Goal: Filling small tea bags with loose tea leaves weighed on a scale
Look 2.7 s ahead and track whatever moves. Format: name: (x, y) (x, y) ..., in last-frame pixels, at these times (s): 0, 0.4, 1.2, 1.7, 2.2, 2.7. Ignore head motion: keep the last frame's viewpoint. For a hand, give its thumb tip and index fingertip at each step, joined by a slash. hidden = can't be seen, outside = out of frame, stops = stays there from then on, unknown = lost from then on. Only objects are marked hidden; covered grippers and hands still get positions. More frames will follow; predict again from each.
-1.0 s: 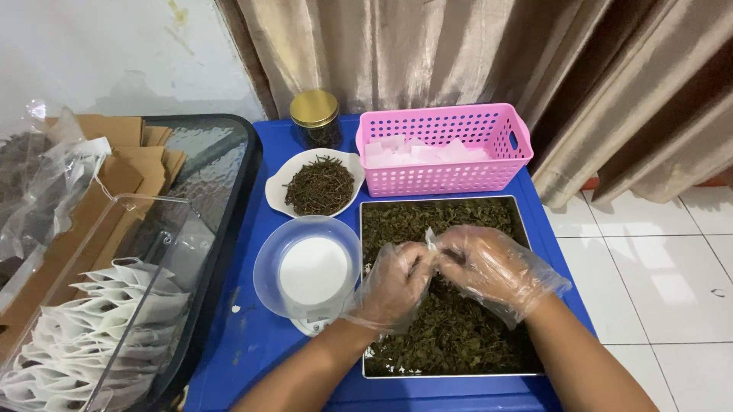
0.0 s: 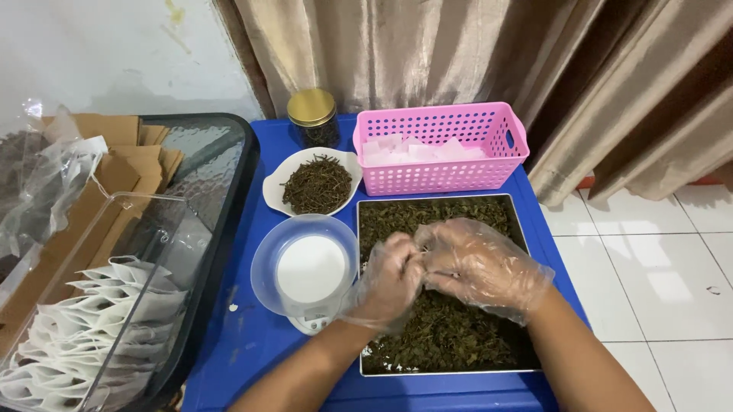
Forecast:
small white tea bag: (424, 253) (430, 255) (426, 267) (407, 243) (404, 243) (414, 246)
left hand: (417, 258)/(416, 271) (427, 262)/(423, 277) (435, 283)/(431, 272) (416, 256)/(419, 249) (421, 252)/(416, 242) (427, 257)/(420, 240)
right hand: (429, 274)/(421, 274) (418, 273)/(433, 277) (442, 280)/(448, 275) (436, 256)/(440, 237) (438, 331)/(421, 303) (449, 240)/(444, 228)

